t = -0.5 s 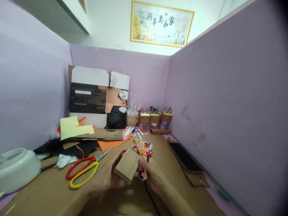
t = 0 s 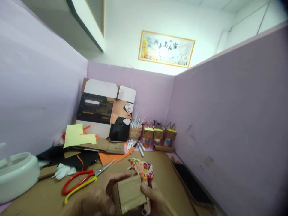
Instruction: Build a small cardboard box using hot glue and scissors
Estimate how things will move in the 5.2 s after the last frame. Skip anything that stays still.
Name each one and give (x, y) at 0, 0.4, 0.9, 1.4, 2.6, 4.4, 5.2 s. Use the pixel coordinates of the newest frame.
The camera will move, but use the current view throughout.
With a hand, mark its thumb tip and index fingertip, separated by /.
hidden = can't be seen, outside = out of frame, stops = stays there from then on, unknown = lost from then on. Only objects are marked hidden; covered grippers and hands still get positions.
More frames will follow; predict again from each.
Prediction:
small brown cardboard box: (131, 194) (129, 175) (132, 189) (132, 190) (125, 182) (121, 176) (122, 176)
right hand: (143, 184)/(136, 168) (139, 179)/(140, 166) (133, 181)/(132, 169) (131, 182)/(130, 170) unknown

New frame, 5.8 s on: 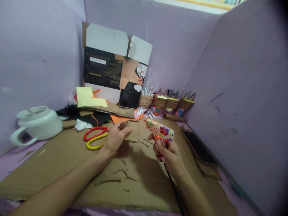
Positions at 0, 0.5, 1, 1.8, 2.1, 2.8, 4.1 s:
small brown cardboard box: (131, 131) (135, 141) (134, 147) (139, 146) (139, 149) (140, 152) (141, 151)
left hand: (132, 127)/(129, 123) (137, 133)/(139, 134) (139, 137)/(139, 141) (143, 157)/(143, 131) (139, 157)/(144, 138) (137, 159)/(148, 138) (143, 163)/(148, 141)
right hand: (157, 138)/(151, 139) (159, 130)/(158, 133) (160, 140)/(162, 145) (135, 160)/(140, 137) (148, 152)/(139, 140) (146, 154)/(141, 141) (146, 153)/(141, 142)

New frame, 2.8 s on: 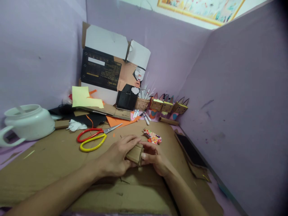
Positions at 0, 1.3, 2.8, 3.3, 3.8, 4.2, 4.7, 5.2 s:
small brown cardboard box: (135, 154) (136, 154) (137, 156) (134, 145) (137, 145) (139, 146) (142, 145) (136, 143)
left hand: (132, 162)/(143, 141) (138, 165)/(143, 144) (138, 145)/(143, 145) unknown
right hand: (141, 157)/(136, 144) (141, 155)/(137, 145) (140, 151)/(135, 144) (139, 146)/(134, 137) unknown

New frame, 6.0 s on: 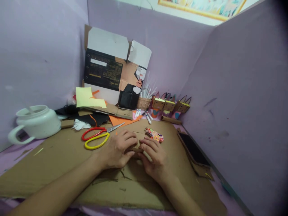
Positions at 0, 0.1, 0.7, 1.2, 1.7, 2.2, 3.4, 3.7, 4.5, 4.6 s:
small brown cardboard box: (136, 145) (136, 146) (135, 146) (137, 141) (136, 141) (138, 140) (143, 147) (140, 159) (136, 141) (137, 140)
left hand: (132, 152)/(136, 149) (132, 151)/(136, 147) (132, 151)/(136, 143) (129, 148)/(134, 130) (127, 148)/(136, 128) (139, 150)/(136, 131) (135, 147)/(138, 132) (133, 171)/(147, 137) (141, 155)/(134, 127) (139, 149)/(135, 129)
right hand: (142, 152)/(138, 149) (142, 152)/(138, 148) (140, 153)/(138, 148) (136, 150)/(150, 128) (135, 153)/(145, 130) (142, 150)/(142, 142) (141, 158)/(146, 138) (145, 166)/(141, 140) (144, 151)/(143, 146) (144, 151)/(142, 146)

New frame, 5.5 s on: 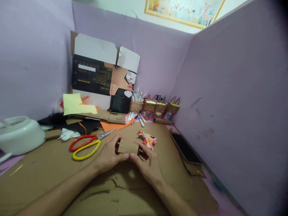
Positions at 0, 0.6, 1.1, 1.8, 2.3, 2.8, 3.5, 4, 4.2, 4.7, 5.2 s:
small brown cardboard box: (129, 148) (132, 151) (133, 151) (129, 148) (119, 137) (118, 135) (115, 132) stops
colorful patterned hot glue gun: (148, 139) (148, 139) (148, 139) (148, 139) (147, 140) (154, 134) (142, 150) (140, 151) (140, 152) (141, 152) (142, 150)
left hand: (131, 154)/(126, 141) (124, 153)/(134, 145) (126, 156)/(137, 144) (130, 154)/(129, 137) (122, 144)/(113, 124) (121, 143)/(113, 123) (116, 140)/(110, 121) (116, 141)/(112, 122) stops
right hand: (131, 154)/(132, 142) (127, 156)/(132, 143) (128, 158)/(134, 142) (136, 154)/(137, 150) (144, 146)/(153, 151) (148, 144)/(145, 143) (137, 162)/(134, 157) (134, 165)/(133, 160) (135, 165)/(133, 160) (136, 163)/(135, 160) (137, 161)/(136, 159)

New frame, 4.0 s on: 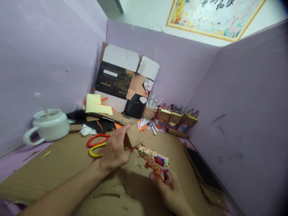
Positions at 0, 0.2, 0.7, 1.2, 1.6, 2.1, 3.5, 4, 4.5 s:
small brown cardboard box: (133, 137) (133, 138) (133, 137) (132, 137) (132, 137) (132, 137) (141, 154) (145, 155) (145, 155)
colorful patterned hot glue gun: (155, 161) (155, 161) (155, 162) (157, 160) (158, 159) (160, 158) (163, 144) (163, 146) (163, 146)
left hand: (130, 145)/(130, 126) (130, 145)/(131, 126) (130, 144)/(130, 126) (131, 144)/(130, 126) (131, 144)/(129, 125) (130, 144)/(128, 125) (144, 165)/(140, 137) (145, 166)/(144, 143) (144, 164)/(144, 143)
right hand: (148, 174)/(146, 168) (149, 174)/(146, 168) (150, 172)/(147, 169) (151, 171)/(149, 168) (152, 170)/(151, 170) (153, 168)/(153, 168) (161, 146)/(166, 151) (141, 168)/(148, 140) (148, 166)/(148, 141)

